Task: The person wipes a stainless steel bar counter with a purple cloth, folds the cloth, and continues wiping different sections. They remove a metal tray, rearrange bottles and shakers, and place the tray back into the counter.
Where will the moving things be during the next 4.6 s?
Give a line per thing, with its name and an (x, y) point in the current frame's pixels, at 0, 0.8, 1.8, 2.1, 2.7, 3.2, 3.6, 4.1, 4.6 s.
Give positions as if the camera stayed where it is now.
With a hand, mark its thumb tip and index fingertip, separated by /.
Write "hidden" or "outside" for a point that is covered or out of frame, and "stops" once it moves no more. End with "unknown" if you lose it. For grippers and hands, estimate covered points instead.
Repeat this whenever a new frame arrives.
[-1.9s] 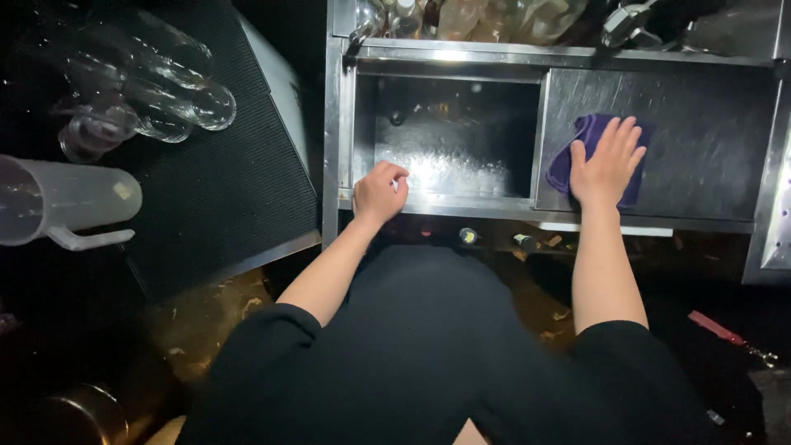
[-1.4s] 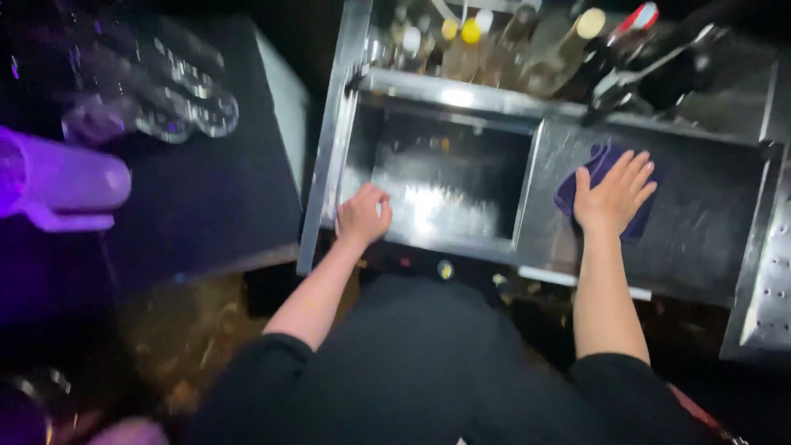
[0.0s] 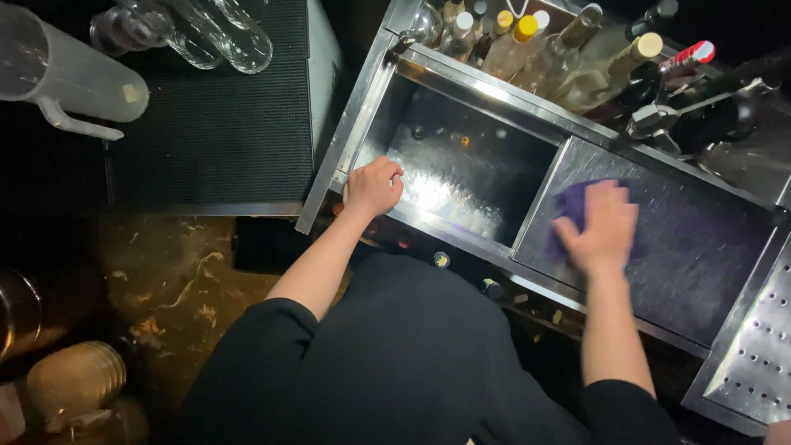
purple cloth: (591, 222) (589, 210) (653, 225) (592, 227) (570, 229) (566, 221) (568, 224) (567, 241) (566, 237)
right hand: (560, 214)/(597, 183) (567, 188)/(611, 172) (652, 194)/(699, 204) (568, 223)/(601, 192) (544, 227)/(575, 195) (546, 202)/(590, 187) (547, 211)/(577, 201) (546, 228)/(578, 204) (548, 227)/(575, 208)

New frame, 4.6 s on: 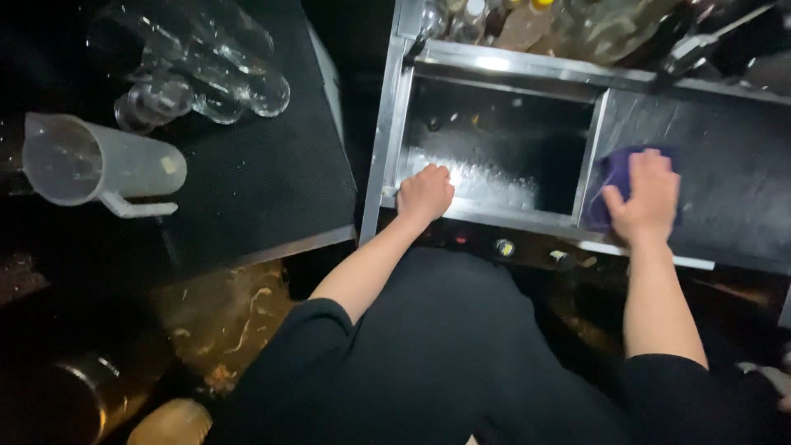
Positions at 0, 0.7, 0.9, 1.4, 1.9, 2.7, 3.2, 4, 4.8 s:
purple cloth: (628, 188) (699, 191) (636, 169) (687, 157) (706, 143) outside stops
flat steel tray lid: (698, 173) (698, 173) (698, 173) (698, 173) (698, 173) (724, 152) (435, 238) (257, 235) (256, 210)
left hand: (445, 179)/(444, 184) (443, 182)/(442, 186) (443, 182)/(441, 186) (440, 181)/(440, 184) (438, 174)/(435, 176) (666, 171)/(643, 158) (395, 333)/(374, 308) (220, 298)/(208, 307) (192, 274)/(172, 276)
right hand: (610, 183)/(633, 158) (688, 161)/(733, 164) (621, 155)/(664, 135) (662, 168)/(680, 125) (701, 151)/(714, 113) outside (720, 193)/(742, 161) (394, 223)/(365, 200) (417, 226)/(402, 192)

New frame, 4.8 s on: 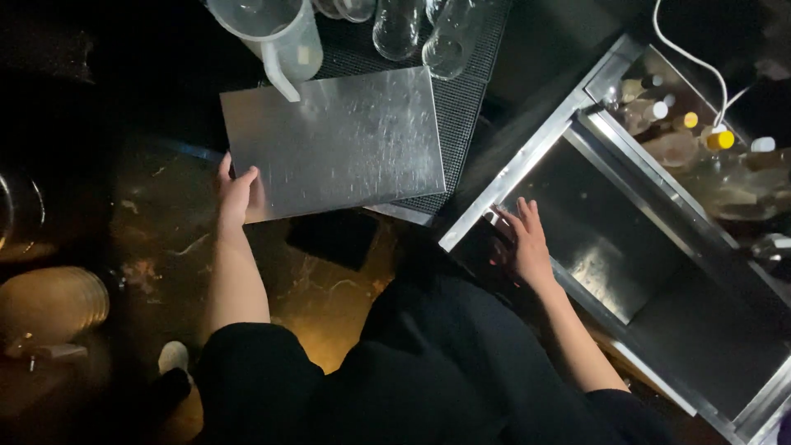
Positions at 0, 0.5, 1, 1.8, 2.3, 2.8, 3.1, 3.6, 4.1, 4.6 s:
metal hand squeezer: (602, 96) (602, 96) hidden hidden hidden hidden hidden (618, 100) (558, 152) (376, 105)
left hand: (256, 165)/(229, 154) (349, 204)/(350, 197) (567, 247)/(576, 245) (540, 149)/(531, 122) (535, 144)/(525, 123) (536, 143)/(527, 120) (539, 142)/(527, 123) (539, 142)/(525, 122) (482, 165)/(482, 152) (370, 243)/(366, 238)
right hand: (491, 248)/(501, 212) (553, 280)/(572, 258) (633, 336)/(645, 320) (640, 321)/(640, 302) (550, 207)/(555, 206) (493, 249)/(487, 240) (543, 221)/(541, 206) (630, 107)/(636, 96) (553, 215)/(539, 206) (397, 157)/(380, 139)

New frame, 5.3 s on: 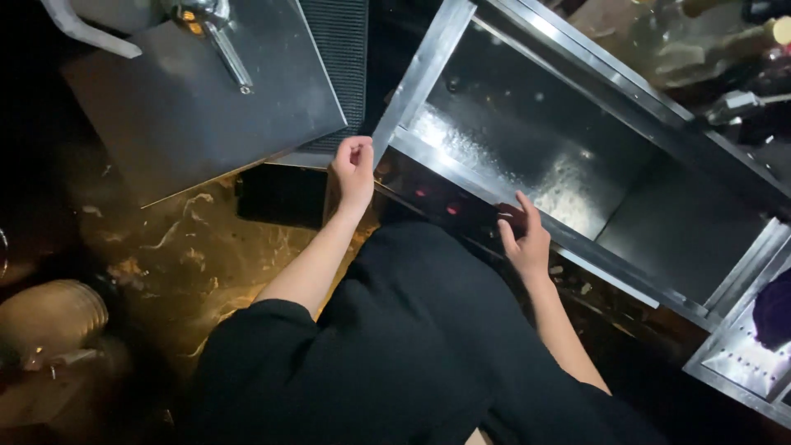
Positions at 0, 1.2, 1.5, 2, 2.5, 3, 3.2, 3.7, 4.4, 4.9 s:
left hand: (363, 145)/(367, 140) (525, 178)/(529, 173) (527, 179)/(529, 176) (525, 175)/(525, 172) (532, 183)/(532, 179) (540, 190)/(539, 186) (530, 194)/(530, 189) (541, 195)/(538, 188) (539, 195)/(538, 189) (565, 195)/(561, 191)
right hand: (501, 219)/(517, 190) (713, 200)/(722, 184) (717, 152)/(738, 135) (704, 137)/(715, 140) (698, 143)/(710, 144) (703, 152)/(720, 143) (708, 153)/(721, 145) (766, 167)/(731, 148) (708, 167)/(726, 155) (749, 165)/(730, 150)

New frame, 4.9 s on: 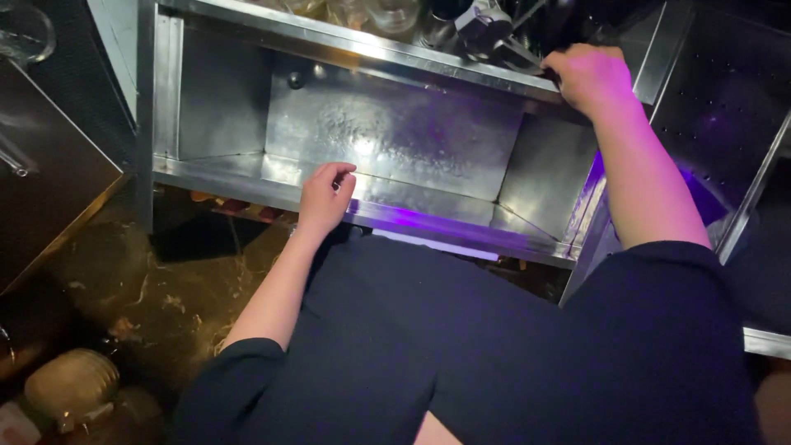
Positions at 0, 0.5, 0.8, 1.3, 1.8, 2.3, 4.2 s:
black lever juicer press: (513, 27) (513, 27) (513, 27) (537, 28) (540, 19) outside hidden
left hand: (349, 178)/(355, 172) (421, 117)/(426, 99) (462, 57)/(451, 25) (481, 59)/(474, 34) (520, 36)/(510, 19) (556, 24)/outside unknown
right hand: (565, 79)/(546, 67) (564, 81)/(542, 70) (586, 71)/(573, 60) (577, 72)/(581, 48) (540, 56)/(542, 53) (580, 57)/(579, 50) outside

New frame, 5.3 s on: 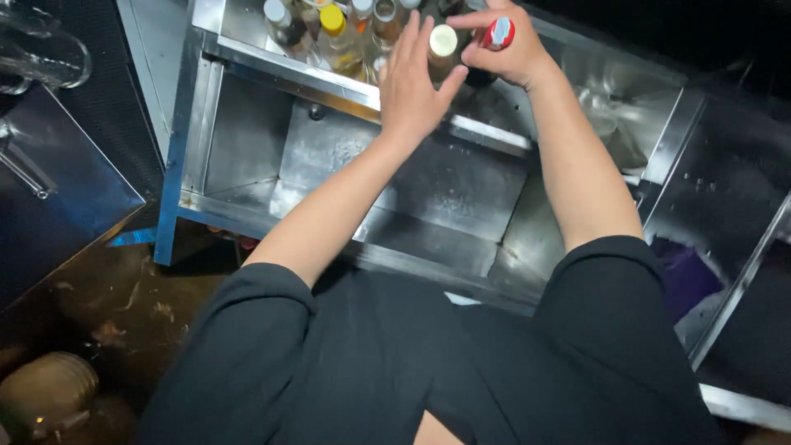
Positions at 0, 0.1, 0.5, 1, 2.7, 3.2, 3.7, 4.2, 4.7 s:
dark bottle with red cap: (492, 47) (488, 42) (493, 62) (486, 63) (481, 70) (502, 75) (505, 95) (507, 114) hidden
clear bottle with gold cap: (441, 52) (443, 53) (437, 61) (439, 61) (429, 48) (424, 64) (422, 79) (420, 94) hidden
green bottle with black cap: hidden hidden (469, 13) (463, 15) (456, 83) (460, 91) hidden hidden hidden
left hand: (463, 67)/(434, 20) (466, 63)/(436, 19) (462, 68)/(436, 32) (466, 69)/(436, 42) (443, 54)/(416, 20) (439, 57)/(416, 68) unknown
right hand: (464, 50)/(451, 23) (467, 47)/(441, 23) (478, 56)/(451, 27) (474, 62)/(446, 24) (467, 69)/(448, 19) (482, 68)/(494, 65) unknown

